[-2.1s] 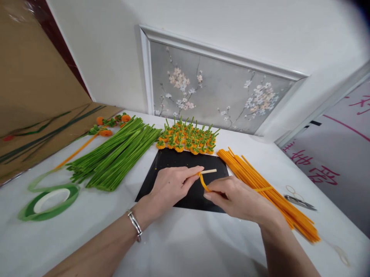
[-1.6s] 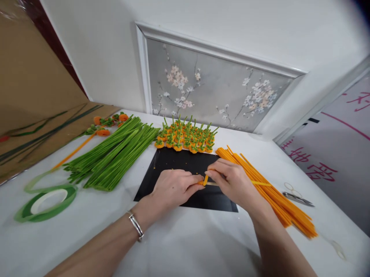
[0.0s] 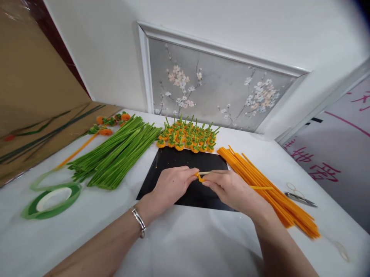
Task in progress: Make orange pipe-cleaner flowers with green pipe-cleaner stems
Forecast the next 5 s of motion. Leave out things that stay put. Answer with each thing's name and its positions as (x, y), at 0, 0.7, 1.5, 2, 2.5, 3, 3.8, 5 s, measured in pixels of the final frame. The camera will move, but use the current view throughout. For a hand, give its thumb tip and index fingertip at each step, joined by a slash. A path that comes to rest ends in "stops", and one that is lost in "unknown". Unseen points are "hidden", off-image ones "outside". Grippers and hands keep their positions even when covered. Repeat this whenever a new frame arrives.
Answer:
thin wooden stick: (206, 172) (211, 183) (203, 167) (206, 174) (211, 184) (212, 179) (208, 173) (210, 174)
left hand: (196, 175)/(199, 173) (205, 183)/(201, 186) (198, 171)/(202, 176) (200, 178)/(203, 177) (205, 185)/(201, 187) (203, 180)/(206, 179) (203, 176)/(202, 180) (203, 177)/(208, 178)
right hand: (206, 182)/(207, 192) (209, 172)/(212, 180) (207, 184)/(219, 195) (210, 174)/(206, 178) (210, 172)/(209, 177) (211, 177)/(217, 186) (212, 185)/(218, 196) (213, 185)/(225, 200)

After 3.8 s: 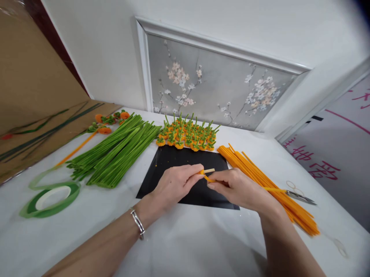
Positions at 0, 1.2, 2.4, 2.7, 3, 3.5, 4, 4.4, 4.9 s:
thin wooden stick: (208, 171) (210, 172) (212, 181) (211, 182) (208, 180) (208, 177) (207, 177) (205, 177) (211, 181)
left hand: (202, 174)/(202, 178) (202, 175)/(207, 176) (207, 185)/(203, 191) (203, 180)/(206, 179) (205, 181)/(211, 174) (202, 179)/(207, 176) (199, 177)/(203, 179) (200, 177)/(204, 177) (204, 181)/(205, 180)
right hand: (211, 184)/(218, 194) (213, 184)/(225, 198) (213, 168)/(210, 173) (208, 187)/(211, 180) (212, 179)/(211, 178) (213, 178)/(211, 179) (211, 179)/(209, 179) (211, 176)/(209, 177) (211, 173)/(209, 176)

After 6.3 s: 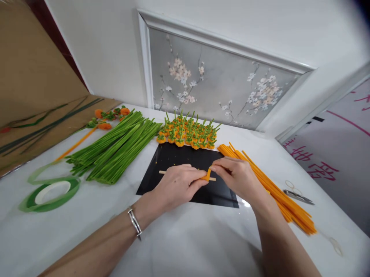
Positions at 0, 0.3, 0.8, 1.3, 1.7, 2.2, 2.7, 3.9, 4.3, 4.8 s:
orange pipe cleaner: (208, 174) (204, 177) (202, 172) (207, 176) (207, 176) (201, 170) (202, 175) (203, 174) (207, 175) (203, 170)
thin wooden stick: (212, 178) (212, 179) (203, 165) (209, 176) (212, 178) (206, 168) (206, 171) (204, 171) (212, 181) (209, 169)
left hand: (206, 182)/(204, 184) (205, 179)/(208, 172) (198, 167)/(202, 168) (204, 177)/(205, 177) (206, 178)/(208, 178) (201, 171)/(205, 169) (203, 172)/(204, 177) (196, 173)/(201, 171) (204, 180)/(204, 180) (198, 170)/(205, 168)
right hand: (212, 167)/(211, 169) (212, 170)/(216, 181) (209, 183)/(217, 194) (212, 169)/(210, 172) (211, 168)/(216, 179) (208, 168)/(208, 174) (209, 168)/(214, 180) (211, 171)/(208, 174) (211, 165)/(210, 169) (209, 177)/(215, 188)

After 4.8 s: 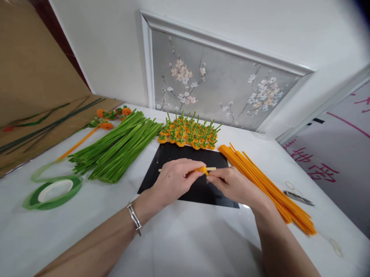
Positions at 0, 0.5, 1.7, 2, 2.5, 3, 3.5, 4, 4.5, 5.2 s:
thin wooden stick: (210, 168) (206, 170) (208, 168) (203, 164) (210, 178) (213, 176) (204, 163) (204, 168) (212, 176) (203, 164)
left hand: (199, 170)/(206, 168) (196, 172)/(205, 168) (200, 170)/(207, 167) (197, 167)/(201, 165) (205, 179)/(205, 177) (206, 177)/(208, 174) (200, 167)/(204, 163) (200, 170)/(201, 169) (206, 175)/(207, 175) (199, 166)/(202, 164)
right hand: (210, 177)/(216, 188) (213, 173)/(210, 178) (209, 185)/(216, 194) (212, 182)/(215, 191) (215, 167)/(213, 170) (213, 171)/(214, 179) (211, 180)/(218, 190) (213, 172)/(208, 174) (213, 166)/(212, 168) (212, 177)/(212, 184)

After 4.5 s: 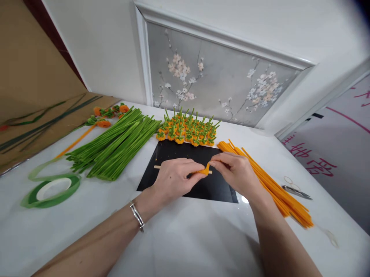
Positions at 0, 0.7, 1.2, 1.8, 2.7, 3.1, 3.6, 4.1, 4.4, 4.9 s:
orange pipe cleaner: (206, 170) (200, 165) (205, 169) (206, 167) (198, 168) (203, 164) (196, 168) (203, 174) (205, 175) (199, 164)
thin wooden stick: (210, 172) (201, 160) (154, 167) (159, 171) (159, 178) (196, 167) (207, 167) (210, 176) (212, 177) (208, 163)
left hand: (204, 171)/(205, 172) (197, 162)/(200, 161) (204, 171)/(204, 170) (205, 169)/(211, 161) (204, 173)/(203, 173) (199, 170)/(194, 177) (206, 175)/(198, 175) (207, 179)/(202, 184) (208, 182)/(202, 185) (202, 168)/(205, 164)
right hand: (211, 162)/(210, 164) (210, 173)/(210, 180) (211, 165)/(210, 168) (208, 163)/(215, 180) (206, 164)/(206, 171) (210, 160)/(211, 166) (201, 168)/(201, 172) (210, 169)/(201, 161) (211, 163)/(210, 163) (209, 168)/(211, 176)

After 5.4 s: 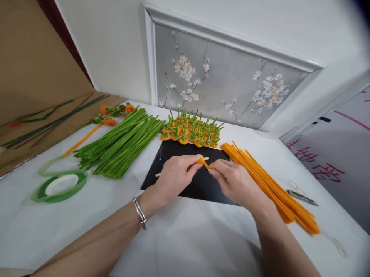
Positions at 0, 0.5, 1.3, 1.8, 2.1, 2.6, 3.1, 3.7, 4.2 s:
orange pipe cleaner: (203, 162) (209, 172) (208, 171) (203, 160) (206, 163) (205, 164) stops
thin wooden stick: (206, 158) (163, 167) (163, 169) (207, 158) (209, 161) (211, 164) (162, 177) (160, 169) (191, 166)
left hand: (202, 164)/(205, 164) (211, 176)/(210, 172) (208, 171)/(211, 167) (206, 163)/(211, 164) (209, 165)/(210, 175) (209, 169)/(214, 170) (202, 165)/(208, 162) (204, 167)/(205, 161) (198, 169)/(202, 160)
right hand: (212, 170)/(210, 174) (213, 166)/(213, 172) (212, 165)/(216, 171) (209, 165)/(207, 169) (214, 166)/(208, 160) (211, 165)/(211, 165) (208, 159)/(209, 161) (210, 163)/(206, 165) (215, 160)/(212, 162)

